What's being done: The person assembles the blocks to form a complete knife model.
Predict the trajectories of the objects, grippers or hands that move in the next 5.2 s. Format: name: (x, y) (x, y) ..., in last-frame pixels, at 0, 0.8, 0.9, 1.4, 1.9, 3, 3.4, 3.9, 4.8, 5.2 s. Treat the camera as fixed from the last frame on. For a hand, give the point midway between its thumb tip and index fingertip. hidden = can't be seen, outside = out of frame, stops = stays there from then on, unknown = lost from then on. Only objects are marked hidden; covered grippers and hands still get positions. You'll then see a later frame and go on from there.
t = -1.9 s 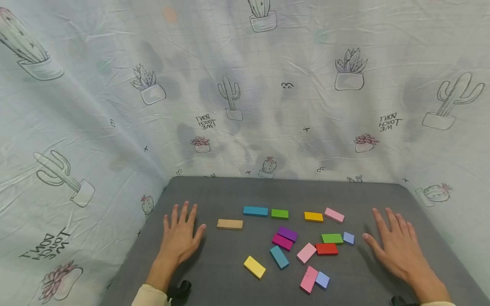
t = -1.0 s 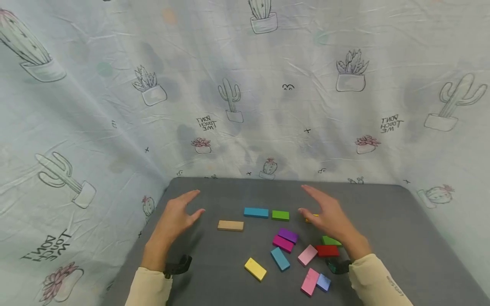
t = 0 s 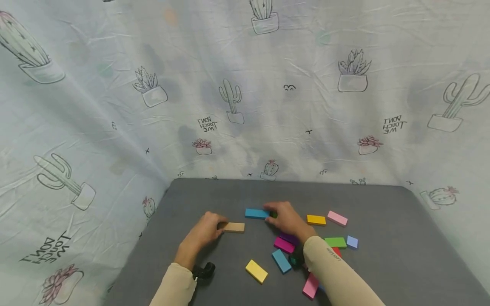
long blue block: (257, 213) (260, 227) stops
green block: (282, 216) (282, 216) (282, 216) (282, 216) (282, 216) (282, 216) (281, 217) (285, 226) (283, 230) (283, 230)
right hand: (263, 215) (266, 227) (267, 230) (267, 230) (266, 231) (282, 213) (284, 218) (287, 228) (285, 232) (285, 232)

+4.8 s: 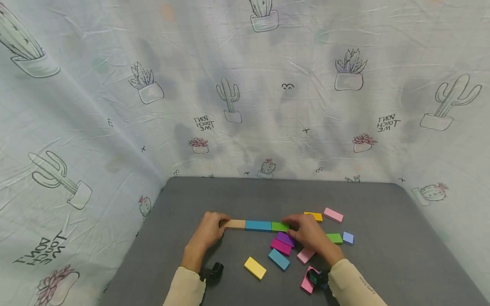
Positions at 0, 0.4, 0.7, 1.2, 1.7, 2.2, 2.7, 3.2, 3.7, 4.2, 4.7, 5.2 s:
orange-yellow block: (314, 217) (314, 217) (314, 217) (314, 217) (313, 217) (306, 226) (299, 228) stops
right hand: (283, 229) (283, 229) (290, 220) (314, 216) (317, 221) (311, 228) (304, 231) (302, 230) (306, 227) (332, 214) (341, 219) (337, 220)

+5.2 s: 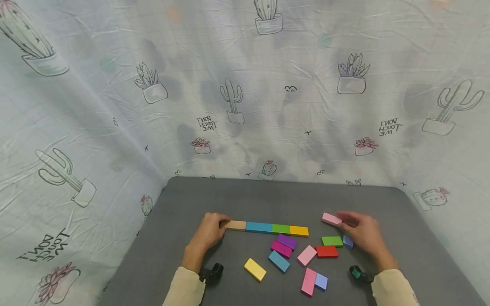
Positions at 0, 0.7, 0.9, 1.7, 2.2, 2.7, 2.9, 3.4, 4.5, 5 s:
light pink block: (332, 220) (319, 229) stops
purple block: (287, 241) (287, 241) (287, 241) (287, 241) (287, 241) (287, 241) (287, 241) (280, 244) (269, 238) (268, 238)
right hand: (338, 223) (322, 232) (322, 234) (320, 235) (317, 232) (297, 244) (292, 247) (284, 249) (272, 238) (271, 237)

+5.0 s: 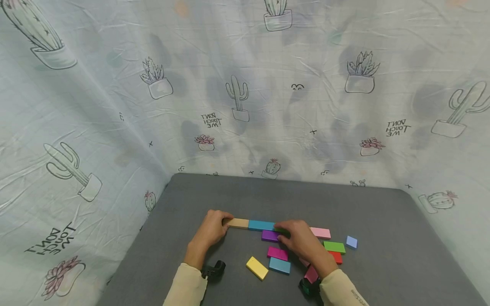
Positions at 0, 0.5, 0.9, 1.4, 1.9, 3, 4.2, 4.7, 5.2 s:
short teal-blue block: (279, 265) (279, 265) (279, 265) (279, 265) (279, 265) (279, 265) (279, 266) (290, 254) (289, 237)
right hand: (274, 235) (273, 235) (272, 234) (272, 235) (270, 236) (290, 249) (282, 274) (295, 259) (295, 241)

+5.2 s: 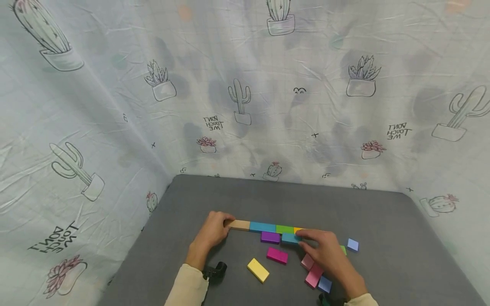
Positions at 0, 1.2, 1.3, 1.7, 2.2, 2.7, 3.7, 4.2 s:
magenta block: (277, 255) (277, 255) (277, 255) (277, 255) (277, 255) (277, 255) (276, 255) (268, 247)
right hand: (296, 243) (292, 243) (292, 242) (291, 242) (291, 243) (289, 248) (277, 259) (268, 253)

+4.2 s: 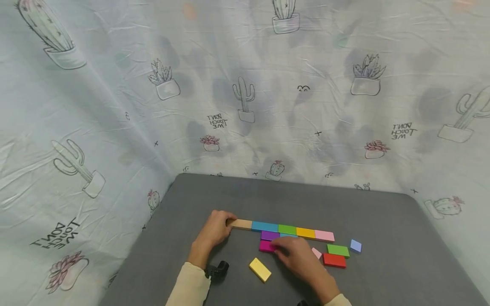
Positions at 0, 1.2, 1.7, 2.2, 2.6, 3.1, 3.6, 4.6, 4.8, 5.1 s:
light yellow block: (260, 269) (260, 269) (260, 269) (260, 269) (259, 270) (260, 270) (279, 262) (290, 250) stops
right hand: (270, 252) (264, 250) (265, 256) (263, 272) (258, 279) (260, 278) (282, 267) (293, 253) stops

